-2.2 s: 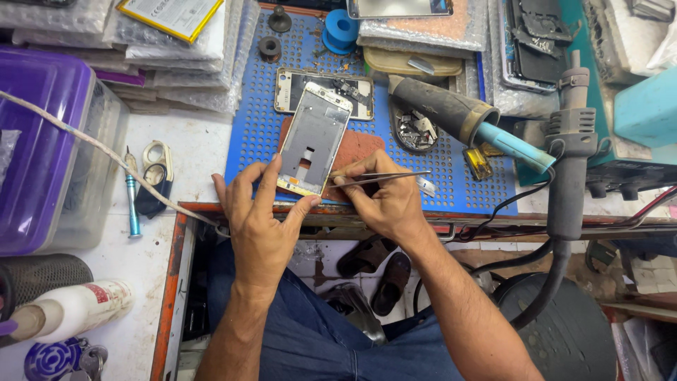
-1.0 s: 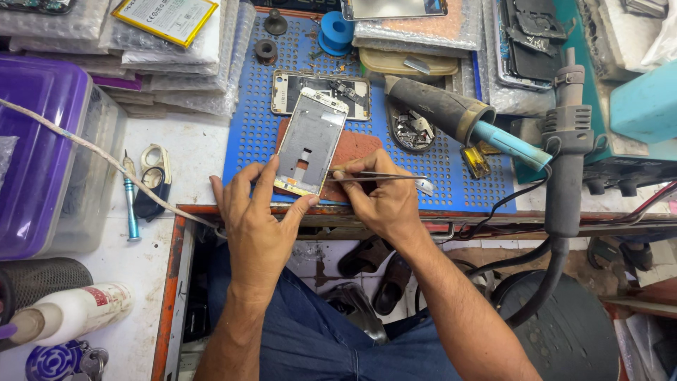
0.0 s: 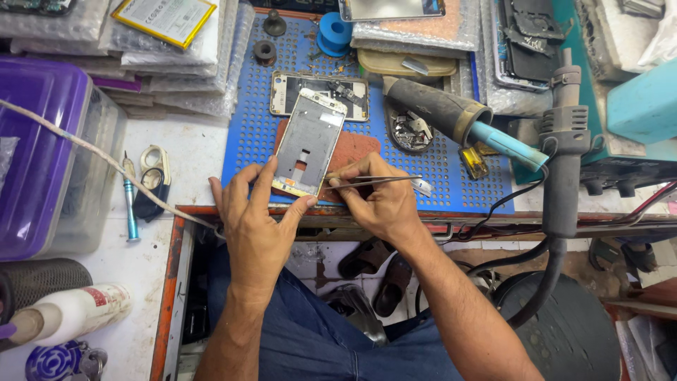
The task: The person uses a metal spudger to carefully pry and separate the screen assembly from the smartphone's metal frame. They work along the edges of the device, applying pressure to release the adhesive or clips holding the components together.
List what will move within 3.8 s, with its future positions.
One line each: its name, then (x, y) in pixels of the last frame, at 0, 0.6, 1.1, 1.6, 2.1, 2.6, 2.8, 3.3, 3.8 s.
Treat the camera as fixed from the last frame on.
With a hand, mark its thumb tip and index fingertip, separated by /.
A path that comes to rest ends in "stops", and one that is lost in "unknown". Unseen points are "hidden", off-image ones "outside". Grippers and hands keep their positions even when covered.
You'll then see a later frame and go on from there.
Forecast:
white and grey phone screen frame: (308, 145) (307, 148) (317, 146) stops
thin metal spudger: (373, 182) (382, 172) (408, 172) (405, 177) stops
left hand: (314, 203)/(273, 161) (314, 204)/(272, 157) (320, 201)/(323, 183) (320, 202)/(323, 184) (330, 181)/(318, 176) (327, 176)/(319, 172) (322, 176)/(316, 173) (322, 174)/(320, 171) (334, 178)/(323, 172)
right hand: (335, 178)/(350, 176) (345, 177)/(359, 170) (363, 170)/(381, 165) stops

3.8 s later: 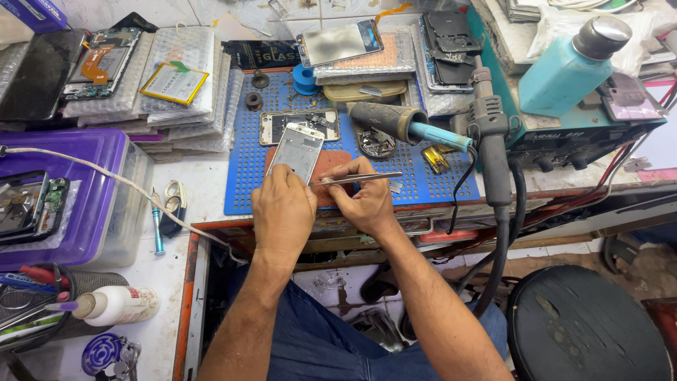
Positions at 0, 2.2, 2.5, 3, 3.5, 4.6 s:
white and grey phone screen frame: (293, 164) hidden (305, 162) (283, 176) (283, 155) (292, 150)
thin metal spudger: (362, 179) outside (492, 355) (399, 291) (362, 177) (346, 172)
left hand: (307, 188)/(298, 184) (390, 222)/(379, 210) (309, 242)/(285, 229) (293, 189)/(258, 157) (285, 160)/(272, 160) (293, 158)/(280, 156)
right hand: (328, 181)/(340, 175) outside (449, 330)/(454, 327) (368, 291)/(364, 284) (331, 188)/(333, 180) (318, 177)/(322, 173)

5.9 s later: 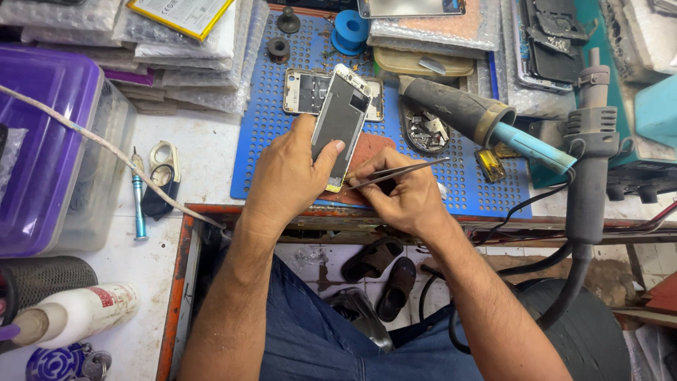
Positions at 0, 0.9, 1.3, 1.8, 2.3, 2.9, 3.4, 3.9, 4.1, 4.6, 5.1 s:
white and grey phone screen frame: (340, 127) (338, 128) (337, 125) (337, 127) (336, 126) (337, 127) (337, 126) (338, 127) (337, 125) (334, 127) (309, 162)
thin metal spudger: (398, 174) (401, 174) (402, 170) (402, 173) (399, 172) (399, 172) (399, 172) (401, 173) (400, 170) (429, 165) (421, 160)
left hand: (339, 142)/(316, 132) (338, 142)/(316, 127) (337, 143)/(317, 129) (338, 142)/(317, 129) (338, 142)/(319, 127) (338, 144)/(317, 129) (338, 144)/(317, 131) (339, 144)/(320, 129) (337, 144)/(317, 131) (335, 144)/(319, 130) (323, 190)/(306, 173)
right hand: (359, 179)/(367, 175) (362, 174)/(370, 171) (364, 172)/(372, 168) (364, 172)/(372, 170) (363, 173)/(369, 169) (362, 177)/(368, 172) (361, 175)/(369, 172) (363, 177)/(369, 174) (362, 178)/(369, 172) (382, 162)/(393, 158) (400, 194)/(391, 178)

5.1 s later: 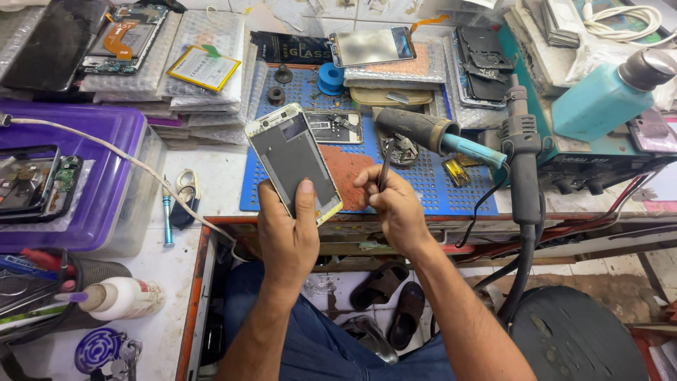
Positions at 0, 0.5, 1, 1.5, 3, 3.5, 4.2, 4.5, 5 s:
white and grey phone screen frame: (294, 166) (321, 194) (327, 202) (312, 200) (313, 169) (315, 169) stops
thin metal spudger: (385, 167) (345, 252) (344, 260) (393, 249) (405, 295) (410, 197) (381, 188) (379, 190) (379, 193)
left hand: (305, 185)/(294, 176) (335, 214)/(317, 206) (347, 223)/(321, 216) (326, 218)/(311, 217) (313, 192)/(306, 168) (331, 220)/(299, 158) (331, 217)/(299, 160) (331, 218)/(308, 166) (331, 216)/(307, 168)
right hand: (373, 195)/(364, 183) (348, 217)/(353, 214) (351, 225)/(358, 216) (367, 231)/(365, 241) (403, 310)/(392, 299) (381, 218)/(382, 200) (353, 195)/(357, 187) (349, 196)/(355, 190) (346, 196)/(355, 193)

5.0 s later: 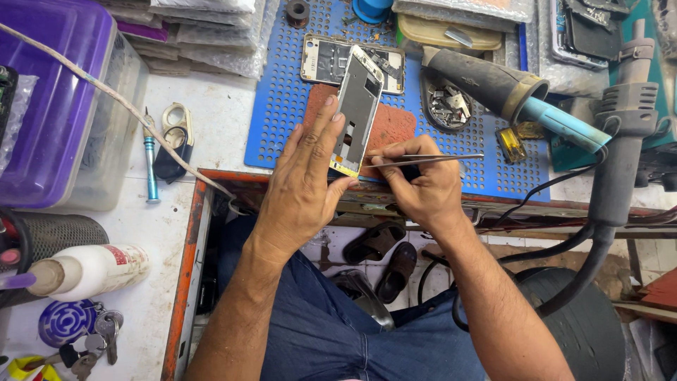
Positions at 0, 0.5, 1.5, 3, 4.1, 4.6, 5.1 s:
thin metal spudger: (425, 161) (424, 162) (417, 168) stops
left hand: (359, 182)/(342, 116) (360, 181)/(338, 117) (358, 181)/(352, 120) (355, 181)/(334, 120) (352, 179)/(352, 153) stops
right hand: (381, 158)/(394, 155) (380, 160)/(395, 158) (377, 164)/(389, 160) (381, 173)/(394, 168) stops

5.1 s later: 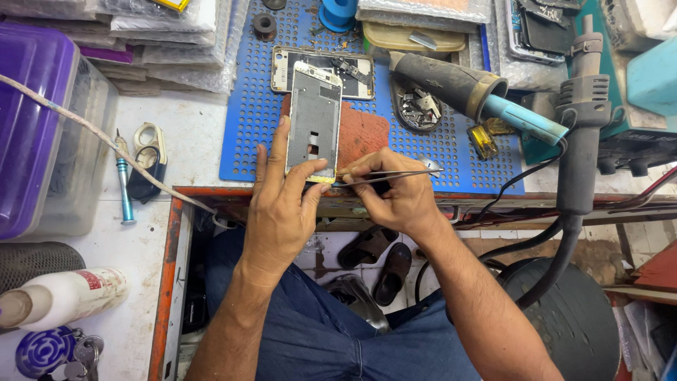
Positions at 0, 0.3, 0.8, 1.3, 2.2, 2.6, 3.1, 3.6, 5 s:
white and grey phone screen frame: (314, 123) (313, 123) (313, 124) (312, 122) (313, 122) (312, 124) (310, 127) (352, 123) (291, 123)
thin metal spudger: (389, 178) (390, 176) (389, 173) (389, 173) (390, 172) (408, 159) (398, 172) (427, 178) (375, 171)
left hand: (329, 186)/(324, 166) (328, 187)/(324, 165) (329, 187)/(323, 165) (327, 186)/(323, 166) (328, 187)/(323, 165) (328, 187)/(322, 166) (333, 184)/(317, 164) (368, 182)/(358, 162) (323, 178)/(310, 160)
right hand: (355, 180)/(364, 174) (354, 173)/(366, 172) (355, 172)/(366, 168) (354, 173)/(365, 169) (356, 174)/(365, 169) (364, 166)/(375, 158) (359, 167)/(360, 152) (401, 166)/(404, 160) (340, 165)/(354, 162)

